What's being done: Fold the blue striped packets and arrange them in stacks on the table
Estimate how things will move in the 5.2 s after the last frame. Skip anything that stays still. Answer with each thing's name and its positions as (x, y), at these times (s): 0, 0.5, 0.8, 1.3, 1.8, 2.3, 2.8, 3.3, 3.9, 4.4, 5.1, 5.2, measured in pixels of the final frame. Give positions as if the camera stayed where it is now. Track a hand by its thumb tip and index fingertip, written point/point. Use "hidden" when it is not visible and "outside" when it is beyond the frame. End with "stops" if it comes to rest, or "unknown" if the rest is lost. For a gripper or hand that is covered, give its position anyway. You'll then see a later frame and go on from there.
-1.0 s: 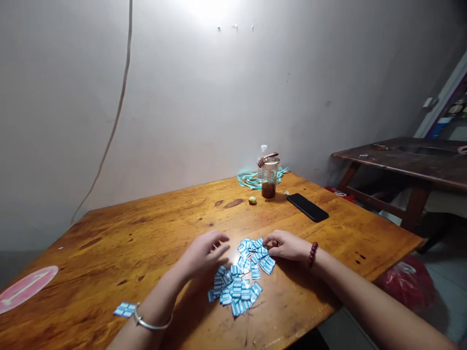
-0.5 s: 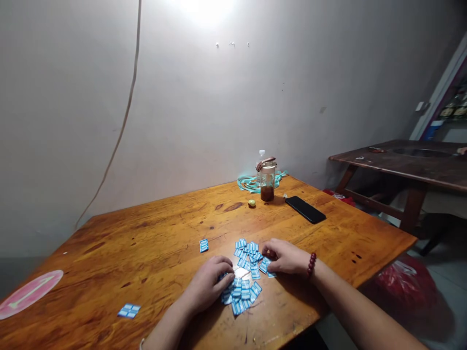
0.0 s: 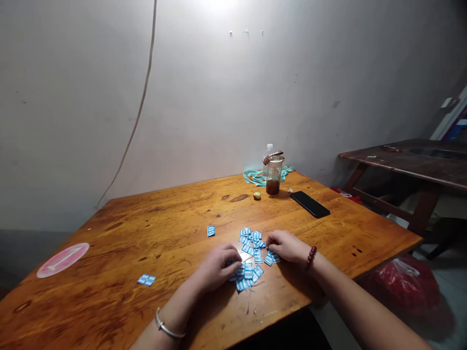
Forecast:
pile of blue striped packets: (250, 261) (245, 260) (239, 262) (240, 260) (243, 256) (251, 255) (254, 251) (254, 253) (246, 255) stops
blue striped packet: (271, 258) (266, 276) stops
left hand: (241, 263)/(245, 265) (238, 263)/(243, 267) (228, 251)/(233, 253) (225, 251)/(228, 256) (224, 248)/(226, 253) (238, 261)/(243, 254) (240, 261)/(242, 267) (246, 268)/(247, 264) (220, 247)/(220, 251) (215, 251)/(217, 250) (222, 251)/(224, 248) (222, 250)/(224, 248)
right hand: (271, 248)/(267, 249) (270, 267)/(263, 275) (254, 270)/(245, 272) (256, 263)/(249, 266) (258, 220)/(255, 223) (255, 241)/(254, 235) (264, 225)/(262, 223) (262, 226)/(260, 226) (262, 233)/(259, 229) (266, 227)/(262, 228) (261, 226)/(259, 229) (258, 229)/(256, 231)

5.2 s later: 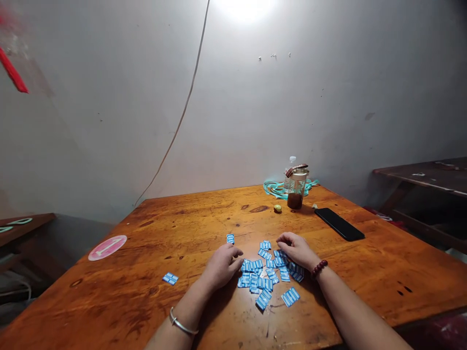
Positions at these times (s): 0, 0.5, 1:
left hand: (243, 260)/(245, 257) (248, 265)/(251, 265) (247, 269)/(249, 268)
right hand: (280, 243)/(278, 245) (258, 266)/(255, 263) (259, 268)/(253, 263)

